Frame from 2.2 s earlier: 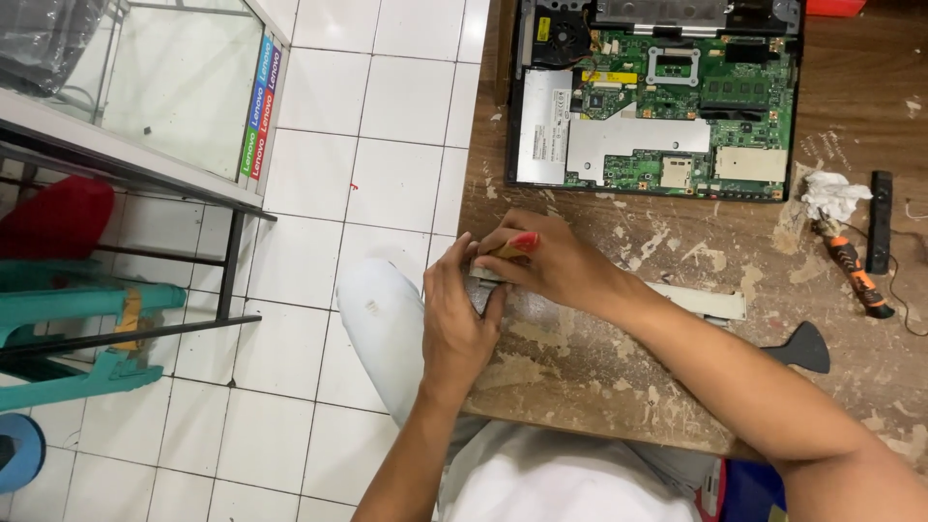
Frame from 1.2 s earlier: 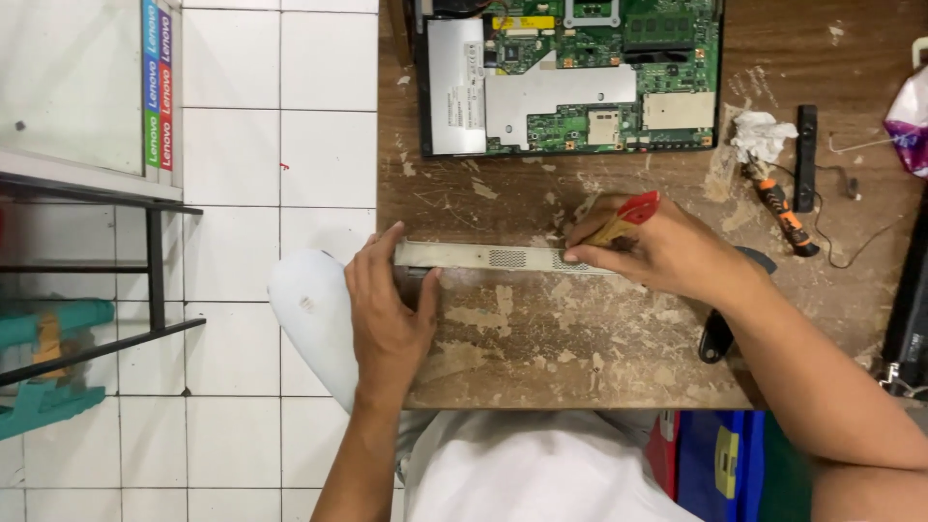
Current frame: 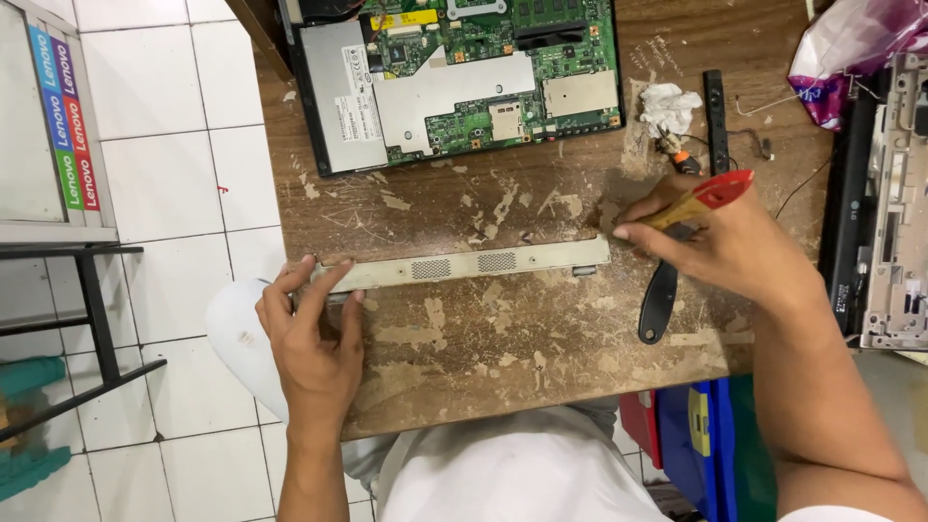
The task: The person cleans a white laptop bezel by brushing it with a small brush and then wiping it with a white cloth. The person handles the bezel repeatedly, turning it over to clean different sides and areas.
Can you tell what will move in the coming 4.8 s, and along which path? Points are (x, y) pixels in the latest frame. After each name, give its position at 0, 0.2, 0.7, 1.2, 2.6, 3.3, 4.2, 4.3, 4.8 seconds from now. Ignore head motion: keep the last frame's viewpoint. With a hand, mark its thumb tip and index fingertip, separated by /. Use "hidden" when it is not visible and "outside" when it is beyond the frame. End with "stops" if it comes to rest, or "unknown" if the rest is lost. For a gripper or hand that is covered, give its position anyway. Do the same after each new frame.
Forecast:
long white laptop bezel strip: (464, 264) (462, 266) (460, 267) (453, 270) (446, 278) (451, 274) stops
small wooden brush with red tip: (689, 204) (653, 223) (566, 249) (450, 240) (316, 212) (330, 240) (513, 236) (535, 236) (627, 231)
left hand: (352, 294)/(344, 266) (351, 292)/(322, 260) (353, 294)/(309, 256) (351, 295)/(305, 255) (350, 291)/(305, 288) (348, 293)/(302, 274) (346, 291)/(308, 262) stops
right hand: (624, 240)/(629, 223) (602, 263)/(594, 245) (517, 275)/(510, 266) (411, 271)/(410, 258) (298, 279)/(311, 261) (307, 282)/(319, 264) (496, 277)/(476, 265) (511, 279)/(490, 266) (595, 276)/(574, 264)

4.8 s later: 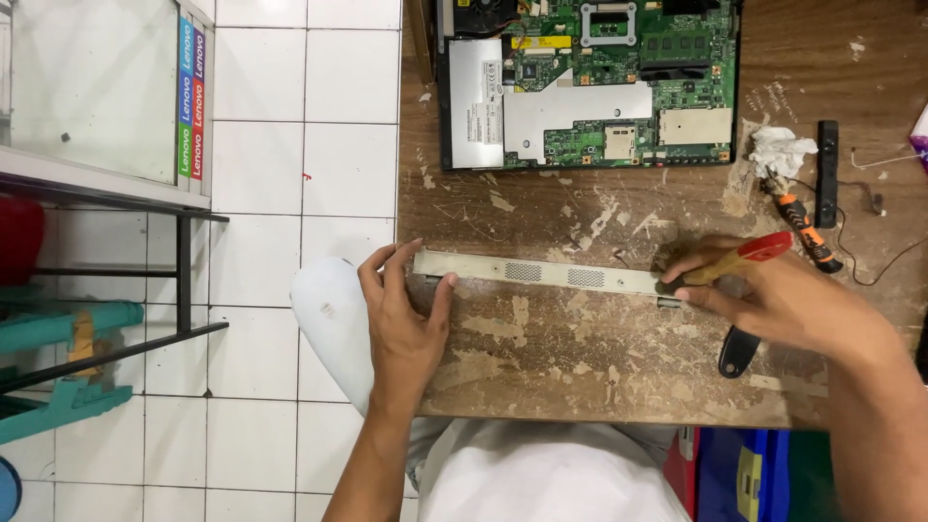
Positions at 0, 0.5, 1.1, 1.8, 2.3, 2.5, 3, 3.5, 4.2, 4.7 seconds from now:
small wooden brush with red tip: (726, 262) (747, 252) (763, 224) (763, 244) (727, 233) (706, 235) (617, 250) (548, 260) (706, 250) (764, 248)
right hand: (686, 302)/(664, 288) (703, 290)/(683, 273) (706, 271)/(693, 247) (709, 289)/(684, 264) (684, 274)/(665, 255) (669, 276)/(651, 262) (592, 280)/(582, 276) (529, 284)/(524, 278) (683, 300)/(661, 295) (735, 305)/(710, 296)

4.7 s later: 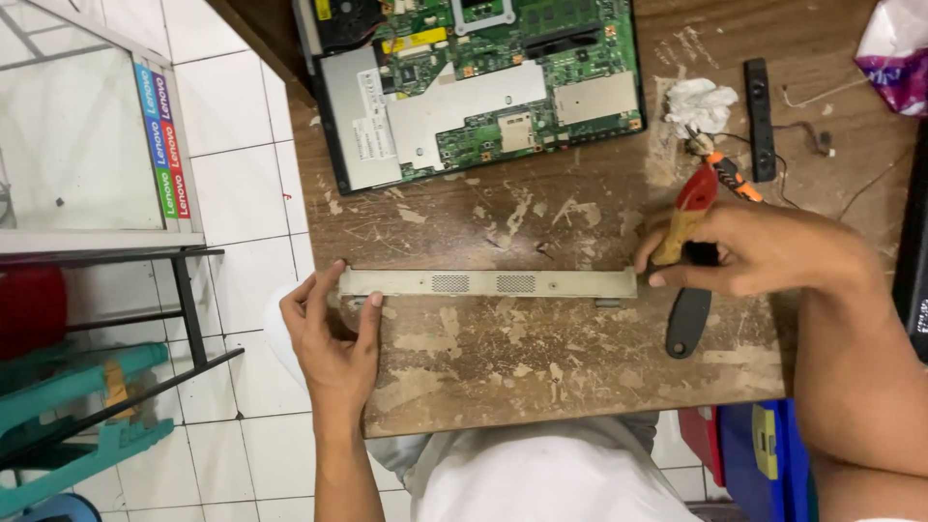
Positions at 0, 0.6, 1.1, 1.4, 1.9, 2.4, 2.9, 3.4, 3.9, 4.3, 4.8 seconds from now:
long white laptop bezel strip: (486, 283) (477, 269) (479, 265) (482, 262) (489, 256) (488, 255) (476, 260) (461, 265) (460, 267) (465, 279) (466, 275)
small wooden brush with red tip: (682, 220) (677, 189) (674, 185) (674, 187) (717, 201) (605, 222) (432, 249) (355, 255) (322, 259) (353, 257) (489, 248)
left hand: (375, 296)/(341, 264) (373, 304)/(330, 289) (369, 303)/(330, 285) (371, 304)/(333, 279) (367, 299)/(348, 271) (369, 299)/(345, 272) (361, 302)/(339, 273) (353, 308)/(331, 272) (366, 317)/(325, 267) (368, 311)/(332, 271) (369, 309)/(335, 274)
right hand: (658, 286)/(634, 279) (651, 220)/(638, 208) (651, 217)/(642, 208) (650, 219)/(641, 206) (643, 241)/(629, 214) (557, 260)/(550, 247) (424, 290)/(426, 279) (356, 304)/(378, 295) (331, 305)/(343, 298) (344, 297)/(358, 297) (465, 286)/(470, 282)

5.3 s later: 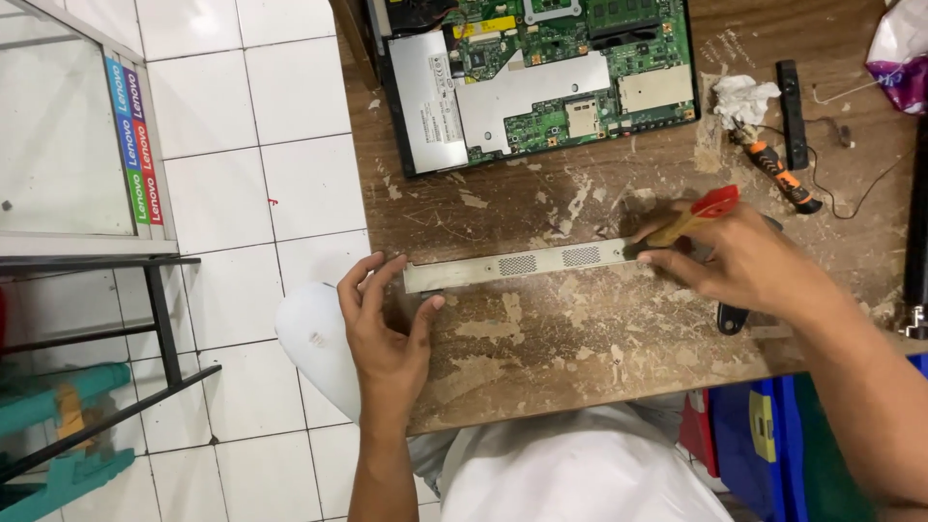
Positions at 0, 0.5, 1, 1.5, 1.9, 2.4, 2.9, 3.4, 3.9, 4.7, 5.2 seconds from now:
small wooden brush with red tip: (684, 220) (731, 198) (563, 220) (438, 246) (435, 257) (420, 267) (424, 260) (444, 243) (508, 239) (748, 196) (724, 171)
right hand: (657, 255)/(642, 249) (684, 246)/(683, 230) (550, 253)/(545, 248) (430, 276)/(428, 274) (415, 296)/(407, 293) (407, 291)/(397, 282) (414, 279)/(408, 277) (437, 278)/(435, 278) (500, 281)/(494, 275) (711, 249)/(696, 230) (700, 215)/(697, 206)

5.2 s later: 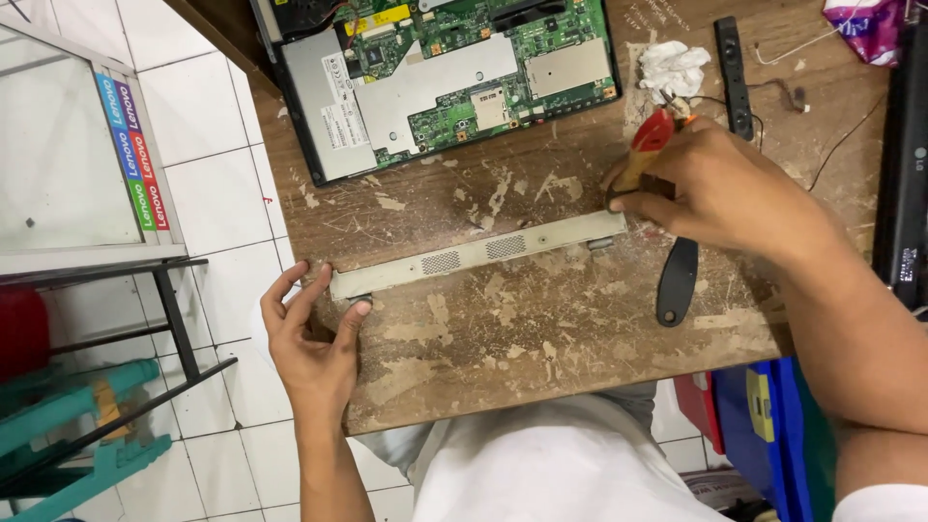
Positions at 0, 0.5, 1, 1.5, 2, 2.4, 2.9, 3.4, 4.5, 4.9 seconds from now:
long white laptop bezel strip: (476, 254) (476, 263) (475, 263) (473, 266) (461, 285) (441, 283) (437, 280) (447, 275) (453, 268) (469, 262)
small wooden brush with red tip: (638, 157) (645, 159) (639, 178) (535, 208) (357, 241) (332, 201) (321, 217) (331, 262) (589, 222) (678, 194)
left hand: (366, 301)/(329, 270) (366, 302)/(329, 268) (364, 303)/(328, 268) (367, 304)/(326, 267) (359, 306)/(323, 279) (352, 309)/(320, 285) (350, 311)/(321, 287) (356, 309)/(325, 286) (350, 308)/(319, 283) (361, 303)/(328, 280)
right hand: (616, 206)/(615, 195) (618, 210)/(618, 207) (617, 231)/(604, 221) (503, 255)/(503, 245) (347, 282)/(344, 272) (323, 263)/(327, 247) (313, 271)/(326, 265) (326, 304)/(319, 299) (558, 271)/(547, 257) (662, 227)/(638, 217)

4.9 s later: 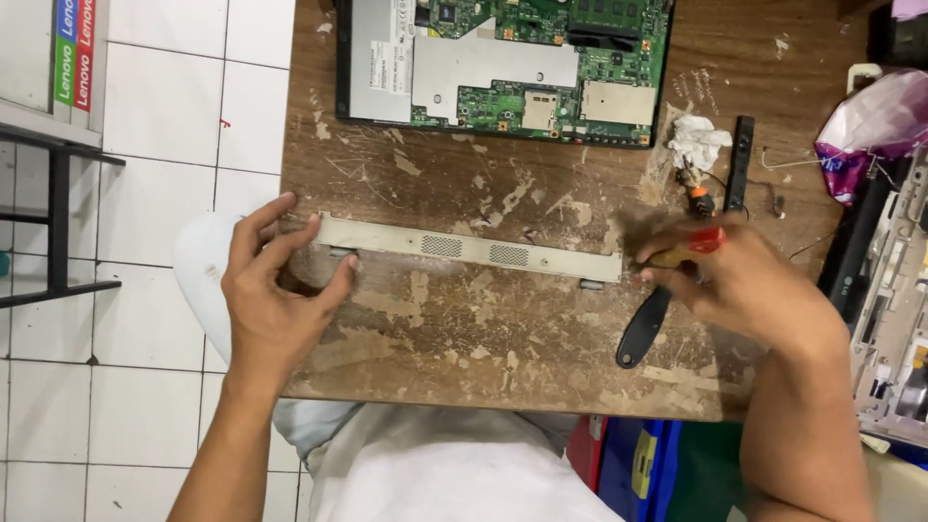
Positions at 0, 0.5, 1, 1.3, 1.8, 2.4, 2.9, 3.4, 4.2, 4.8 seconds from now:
long white laptop bezel strip: (474, 251) (475, 266) (463, 265) (475, 281) (478, 284) (478, 287) (475, 291) (443, 289) (454, 285) (462, 283)
small wooden brush with red tip: (682, 251) (722, 230) (759, 228) (754, 229) (734, 265) (608, 287) (452, 289) (387, 266) (327, 299) (495, 300)
left hand: (348, 257)/(320, 220) (354, 265)/(340, 207) (337, 261)/(318, 246) (354, 287)/(328, 268) (397, 297)/(376, 252) (403, 289)/(386, 258) (400, 290)/(378, 255) (344, 293)/(321, 209) (355, 300)/(338, 221) (349, 283)/(352, 243)
right hand: (657, 277)/(639, 261) (653, 232)/(661, 211) (665, 220)/(678, 200) (658, 226)/(672, 204) (636, 280)/(644, 270) (557, 302)/(546, 287) (412, 299)/(406, 288) (357, 281)/(347, 270) (317, 294)/(297, 288) (449, 294)/(440, 286)

